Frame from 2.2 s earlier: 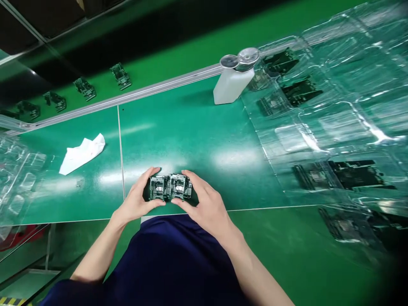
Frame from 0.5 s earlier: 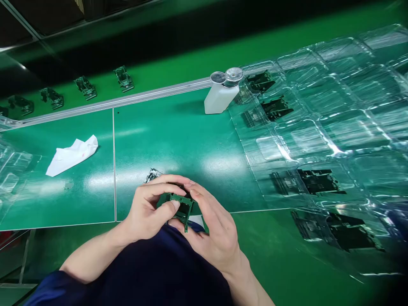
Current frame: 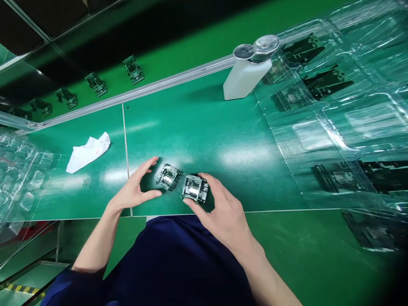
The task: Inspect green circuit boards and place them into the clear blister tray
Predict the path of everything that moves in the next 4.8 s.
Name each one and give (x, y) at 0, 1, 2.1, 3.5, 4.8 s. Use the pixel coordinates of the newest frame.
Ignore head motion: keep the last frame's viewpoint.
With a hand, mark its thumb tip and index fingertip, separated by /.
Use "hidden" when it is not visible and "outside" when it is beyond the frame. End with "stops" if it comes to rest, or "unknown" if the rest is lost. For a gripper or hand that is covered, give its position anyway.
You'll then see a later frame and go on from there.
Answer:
green circuit board assembly: (167, 177) (172, 189) (172, 198) (177, 211) (151, 172)
green circuit board assembly: (195, 189) (199, 195) (202, 202) (209, 222) (284, 194)
left hand: (160, 192)/(156, 156) (175, 209)/(165, 169) (180, 218)/(168, 176) (178, 236)/(177, 186) (154, 185)/(136, 172)
right hand: (190, 193)/(198, 173) (192, 204)/(203, 174) (196, 213)/(205, 179) (202, 242)/(215, 197) (285, 216)/(338, 191)

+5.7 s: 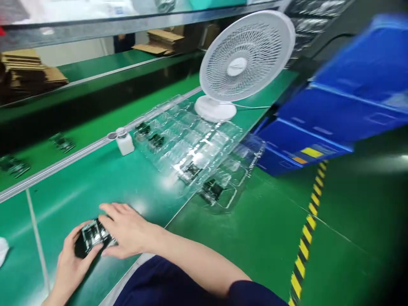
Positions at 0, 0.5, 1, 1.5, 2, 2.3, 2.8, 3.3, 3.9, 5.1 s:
green circuit board assembly: (90, 237) (148, 174) (170, 154) stops
green circuit board assembly: (107, 234) (163, 184) (197, 131) (179, 142) stops
green circuit board assembly: (62, 143) (62, 143) (62, 143) (62, 143) (62, 143) (59, 141) (31, 151) (89, 182) (111, 218) (108, 233)
green circuit board assembly: (13, 166) (13, 166) (13, 166) (13, 166) (13, 166) (13, 166) (13, 164) (75, 199) (78, 241) (70, 242)
left hand: (100, 240)/(86, 224) (75, 221)/(76, 209) (75, 217)/(78, 209) (80, 205)/(84, 199) (81, 191)/(85, 187) (83, 188)/(86, 185) (80, 189)/(85, 185) (92, 201)/(78, 180) (81, 242)/(77, 223) (78, 251)/(72, 222)
right hand: (100, 249)/(102, 219) (144, 186)/(152, 167) (181, 129)/(190, 129) (165, 120)/(172, 118) (65, 139)/(62, 127) (47, 141)/(55, 135) (14, 156)/(25, 149) (74, 188)/(90, 175) (108, 233)/(111, 207) (108, 249)/(109, 218)

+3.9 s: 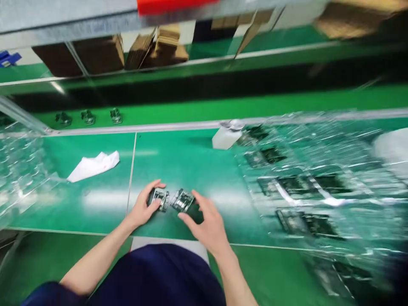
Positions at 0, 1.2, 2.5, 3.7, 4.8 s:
green circuit board assembly: (184, 201) (189, 216) (190, 227) (190, 218) (209, 229)
green circuit board assembly: (159, 199) (171, 201) (174, 206) (168, 210) (190, 221)
left hand: (159, 201)/(160, 185) (171, 211)/(177, 187) (182, 219)/(185, 206) (166, 228)/(166, 190) (182, 242)/(190, 200)
right hand: (180, 213)/(188, 193) (188, 229)/(201, 206) (193, 237)/(200, 211) (194, 231)/(200, 201) (202, 238)/(228, 209)

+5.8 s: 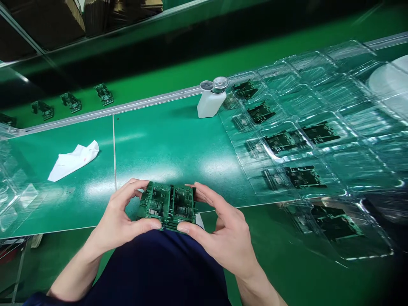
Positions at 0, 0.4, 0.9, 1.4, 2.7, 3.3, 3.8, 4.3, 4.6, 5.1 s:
green circuit board assembly: (182, 207) (209, 202) (237, 216) (230, 186) (173, 189) outside outside outside outside outside
green circuit board assembly: (155, 202) (151, 185) (157, 181) (152, 187) (149, 178) (407, 163) (373, 170) (350, 175) stops
left hand: (159, 221)/(153, 184) (139, 194)/(148, 202) (133, 202)/(142, 227) (152, 200)/(142, 175) (156, 187)/(151, 169) (151, 161)/(149, 148) (149, 142)/(147, 135) (145, 145)/(146, 142) (150, 152)/(148, 145) (151, 151)/(150, 145)
right hand: (177, 217)/(191, 180) (200, 236)/(193, 236) (241, 264)/(210, 279) (248, 183)/(247, 151) (164, 198)/(168, 174) outside unknown

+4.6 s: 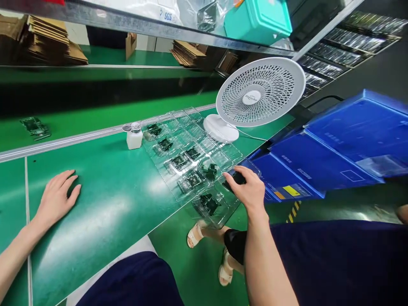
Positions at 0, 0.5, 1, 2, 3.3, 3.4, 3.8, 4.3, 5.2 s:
green circuit board assembly: (236, 178) (221, 184) hidden hidden hidden hidden hidden hidden hidden
green circuit board assembly: (209, 173) (209, 173) (217, 160) hidden hidden hidden hidden hidden hidden
green circuit board assembly: (36, 128) (36, 128) (36, 128) (36, 128) hidden hidden hidden hidden (103, 217)
green circuit board assembly: outside outside outside outside hidden hidden hidden (49, 221) (79, 220)
left hand: (80, 186)/(78, 177) (83, 184)/(81, 177) (86, 179)/(87, 172) (80, 177)/(83, 171) unknown
right hand: (224, 170)/(230, 169) (223, 177)/(225, 173) (218, 159)/(218, 154) (113, 150)/(108, 149) unknown

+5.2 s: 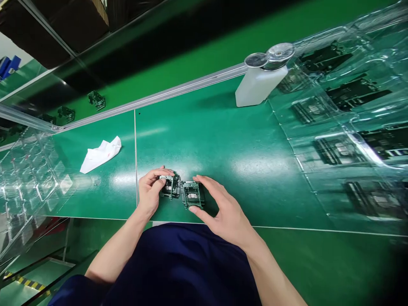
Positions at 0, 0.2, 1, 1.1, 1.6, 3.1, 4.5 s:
green circuit board assembly: (193, 194) (197, 199) (202, 222) (199, 221) (214, 195) (263, 238) (236, 235)
green circuit board assembly: (170, 185) (168, 187) (171, 188) (171, 188) (171, 188) (225, 235) (197, 225)
left hand: (166, 178)/(170, 177) (164, 184)/(167, 171) (198, 210)/(213, 206) (202, 212)/(216, 208) (153, 195)/(151, 166) (212, 247)/(233, 201) (196, 242)/(199, 196)
right hand: (191, 201)/(193, 175) (196, 210)/(200, 183) (197, 232)/(214, 202) (194, 232)/(211, 202) (209, 201)/(219, 179) (236, 246)/(273, 204) (226, 248)/(255, 204)

